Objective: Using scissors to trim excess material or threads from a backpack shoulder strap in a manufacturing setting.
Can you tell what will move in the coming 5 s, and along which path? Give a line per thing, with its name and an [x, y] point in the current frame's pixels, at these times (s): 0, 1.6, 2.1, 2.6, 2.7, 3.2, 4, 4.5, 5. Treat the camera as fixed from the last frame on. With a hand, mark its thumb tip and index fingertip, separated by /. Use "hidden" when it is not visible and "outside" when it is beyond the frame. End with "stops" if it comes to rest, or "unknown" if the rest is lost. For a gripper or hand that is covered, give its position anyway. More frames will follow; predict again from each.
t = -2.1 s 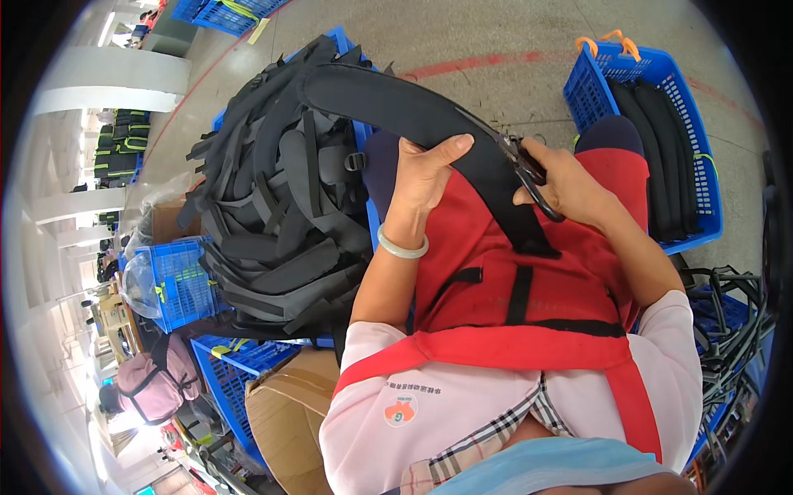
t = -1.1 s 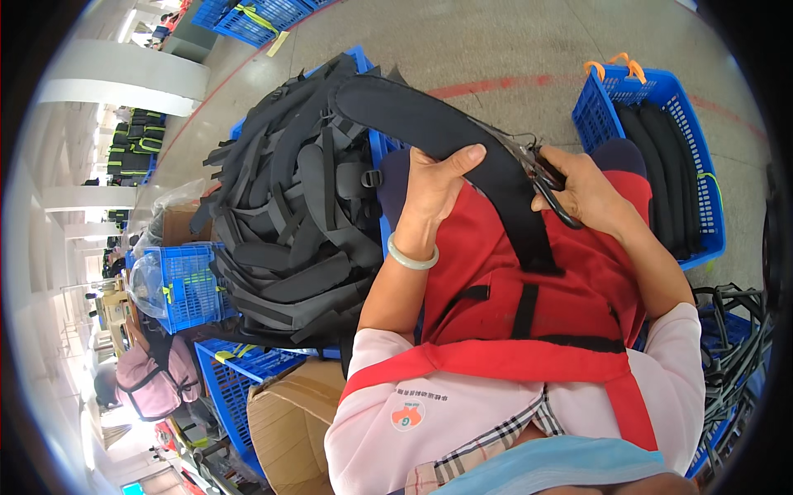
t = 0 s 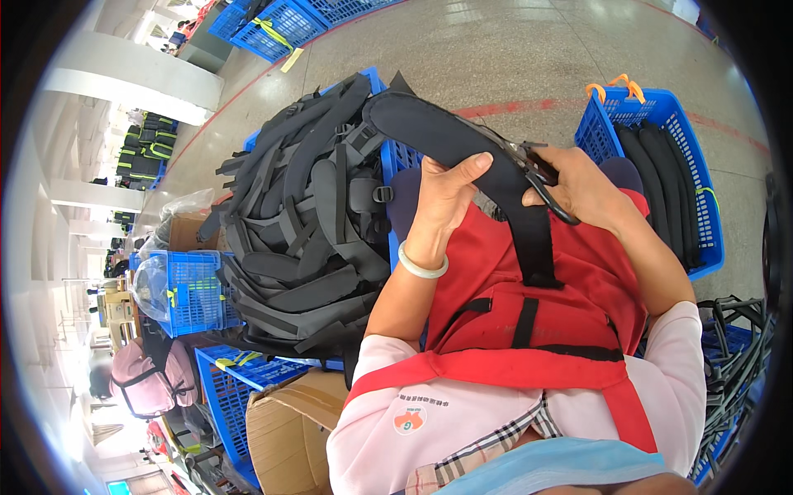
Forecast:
black-handled metal scissors: [524, 162] [528, 166] [536, 173] [564, 175] [575, 176] [584, 189] [589, 197] [583, 207] [579, 205]
black padded shoulder strap: [477, 151] [490, 167] [508, 186] [533, 209] [537, 209] [551, 220] [541, 231] [531, 230] [533, 236]
left hand: [486, 158]/[475, 138] [465, 146]/[456, 131] [492, 158]/[488, 147] [525, 174]/[525, 170] [531, 175]/[532, 168] [542, 170]/[543, 161] [538, 178]/[540, 166] [517, 175]/[521, 162] [525, 180]/[529, 170]
right hand: [519, 204]/[528, 169] [521, 204]/[534, 173] [538, 232]/[552, 188] [563, 232]/[567, 188] [569, 236]/[578, 186] [581, 264]/[585, 209] [585, 259]/[598, 216] [580, 282]/[594, 204] [576, 270]/[585, 229]

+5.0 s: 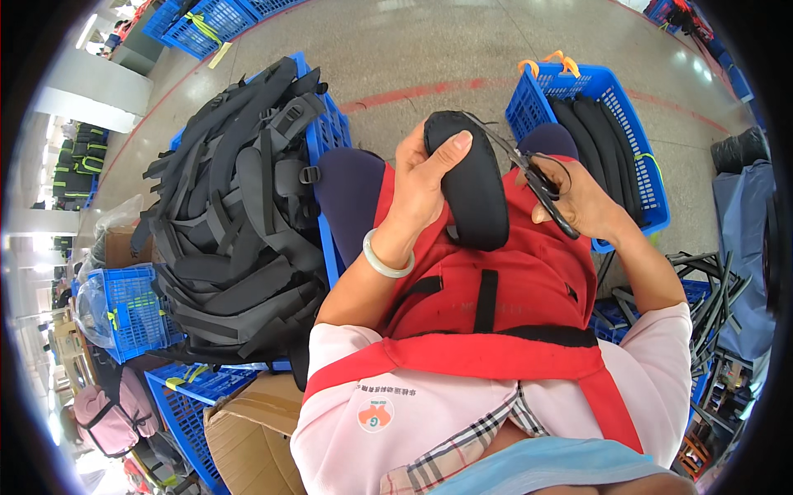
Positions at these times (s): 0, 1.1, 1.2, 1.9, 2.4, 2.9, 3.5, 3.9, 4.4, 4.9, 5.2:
black-handled metal scissors: [520, 162] [560, 178] [559, 177] [577, 175] [577, 168] [573, 164] [557, 144] [573, 52] [633, 89] [487, 148] [488, 178]
black padded shoulder strap: [476, 196] [488, 230] [490, 232] [498, 246] [499, 251] [498, 256] [505, 235] [523, 126] [466, 75] [387, 118] [383, 119]
left hand: [463, 137]/[466, 129] [507, 182]/[508, 179] [512, 186]/[512, 184] [529, 209]/[532, 200] [534, 216]/[541, 206] [537, 221]/[544, 211] [531, 205]/[531, 186] [475, 161]/[451, 128] [508, 149]/[518, 130] [442, 152]/[434, 132] [435, 156]/[429, 132]
right hand: [525, 226]/[529, 188] [568, 229]/[579, 195] [569, 225]/[582, 184] [608, 223]/[594, 167] [623, 186]/[613, 164] [619, 177]/[613, 152] [587, 186]/[591, 156] [540, 62]/[541, 52] [577, 75]/[578, 77] [477, 180]/[487, 163] [489, 221]/[498, 187]

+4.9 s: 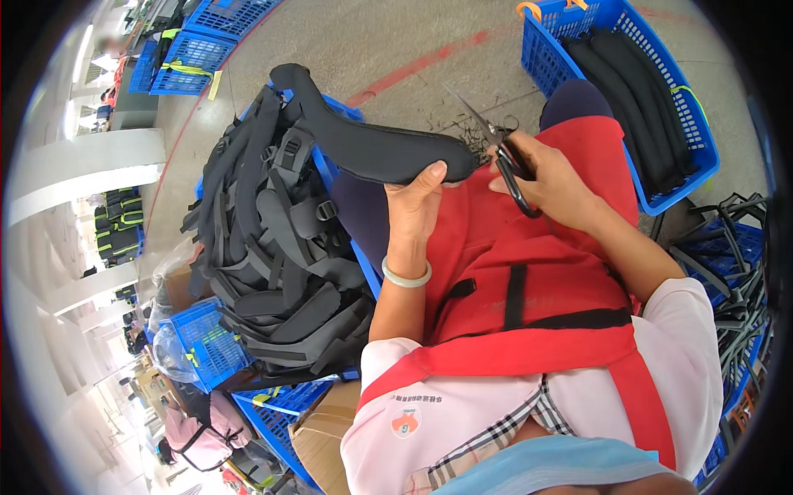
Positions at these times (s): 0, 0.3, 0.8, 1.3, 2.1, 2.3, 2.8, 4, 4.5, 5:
black-handled metal scissors: [498, 142] [507, 177] [511, 187] [513, 185] [507, 193] [505, 189] [518, 195] [507, 196] [498, 196] [504, 201]
black padded shoulder strap: [372, 148] [370, 147] [368, 146] [374, 140] [384, 143] [386, 144] [378, 150] [384, 153] [378, 149] [391, 156]
left hand: [445, 168]/[430, 147] [440, 172]/[426, 145] [450, 183]/[437, 161] [455, 189]/[443, 165] [462, 198]/[450, 173] [462, 198]/[449, 172] [455, 197]/[446, 176] [463, 204]/[453, 181] [454, 196]/[439, 177] [454, 202]/[443, 180]
right hand: [494, 184]/[502, 161] [515, 232]/[521, 183] [513, 235]/[520, 200] [521, 235]/[525, 189] [519, 245]/[525, 200] [516, 240]/[522, 199] [532, 259]/[537, 196] [513, 241]/[522, 199] [506, 251]/[517, 195] [519, 257]/[521, 197]

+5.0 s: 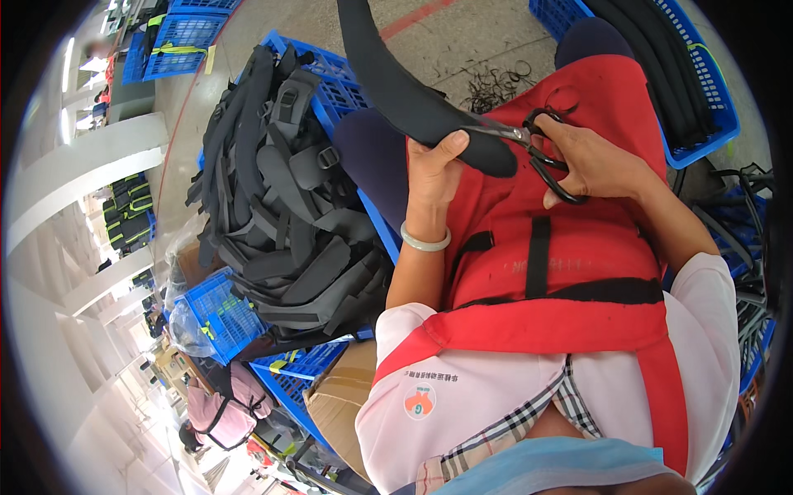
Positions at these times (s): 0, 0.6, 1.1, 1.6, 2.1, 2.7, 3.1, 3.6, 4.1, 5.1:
black-handled metal scissors: [523, 136] [517, 132] [511, 127] [513, 127] [526, 155] [517, 134] [509, 133] [505, 122] [511, 127] [510, 128]
black padded shoulder strap: [394, 89] [401, 91] [397, 85] [412, 92] [398, 99] [437, 129] [436, 127] [449, 127] [448, 125] [457, 127]
left hand: [468, 136]/[453, 114] [467, 137]/[454, 112] [458, 126]/[448, 107] [464, 130]/[457, 107] [417, 110]/[407, 97] [443, 134]/[432, 113] [457, 142]/[442, 115] [462, 139]/[448, 116] stops
right hand: [542, 198]/[541, 133] [528, 170]/[536, 138] [533, 169]/[533, 127] [517, 154]/[524, 133] [549, 149]/[540, 135] [539, 179]/[530, 133] [537, 178]/[530, 125] [525, 157]/[521, 120] [535, 158]/[530, 122] [521, 161]/[518, 136]

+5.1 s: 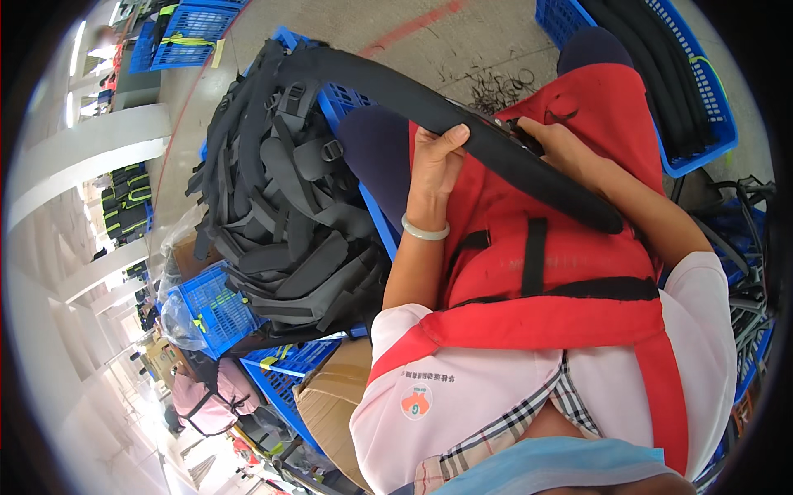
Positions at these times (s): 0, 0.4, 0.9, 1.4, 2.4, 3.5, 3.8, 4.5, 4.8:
black-handled metal scissors: [511, 129] [512, 118] [595, 76] [629, 68] [690, 60] [620, 26] [557, 2] [494, 40] [439, 116]
black padded shoulder strap: [458, 125] [465, 122] [553, 88] [673, 59] [685, 57] hidden hidden hidden hidden
black padded shoulder strap: hidden hidden hidden hidden hidden hidden hidden [201, 258] [331, 131]
left hand: [464, 131]/[456, 114] [471, 129]/[465, 111] [481, 75]/[492, 64] [495, 105]/[500, 96] [516, 144]/[520, 133] [388, 128]/[384, 116] [301, 207]/[288, 207] [174, 252]/[161, 229] [297, 111]/[301, 85]
right hand: [520, 161]/[517, 137] [508, 141]/[514, 127] [575, 87]/[571, 81] [611, 71]/[613, 76] [697, 75]/[701, 73] [609, 21]/[606, 18] [559, 12]/[558, 3] [489, 51]/[489, 57] [439, 167]/[450, 152]

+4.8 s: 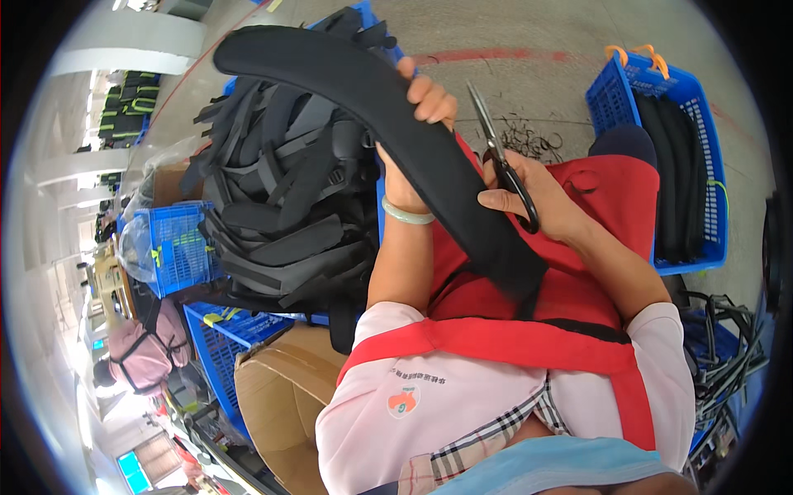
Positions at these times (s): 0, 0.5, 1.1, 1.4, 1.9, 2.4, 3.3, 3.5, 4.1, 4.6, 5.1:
black-handled metal scissors: [498, 155] [520, 162] [509, 178] [515, 175] [527, 199] [521, 195] [518, 177] [518, 174] [522, 165] [527, 162] [528, 145]
black padded shoulder strap: [403, 124] [436, 133] [441, 140] [457, 143] [465, 157] [461, 156] [453, 144] [451, 143] [448, 133] [452, 127] [449, 115]
left hand: [379, 90]/[399, 69] [440, 141]/[450, 129] [435, 135]/[432, 118] [481, 163]/[478, 145] [481, 174]/[474, 154] [480, 178]/[475, 156] [471, 154]/[460, 133] [473, 155]/[461, 136] [472, 142]/[458, 123] [477, 139]/[466, 123] [471, 129]/[459, 108]
right hand: [480, 198]/[493, 189] [503, 191]/[518, 181] [510, 223]/[521, 175] [507, 213]/[518, 181] [519, 244]/[536, 199] [514, 236]/[530, 194] [507, 218]/[528, 180] [515, 216]/[535, 183] [509, 217]/[534, 171] [518, 206]/[540, 171] [518, 199]/[541, 156]

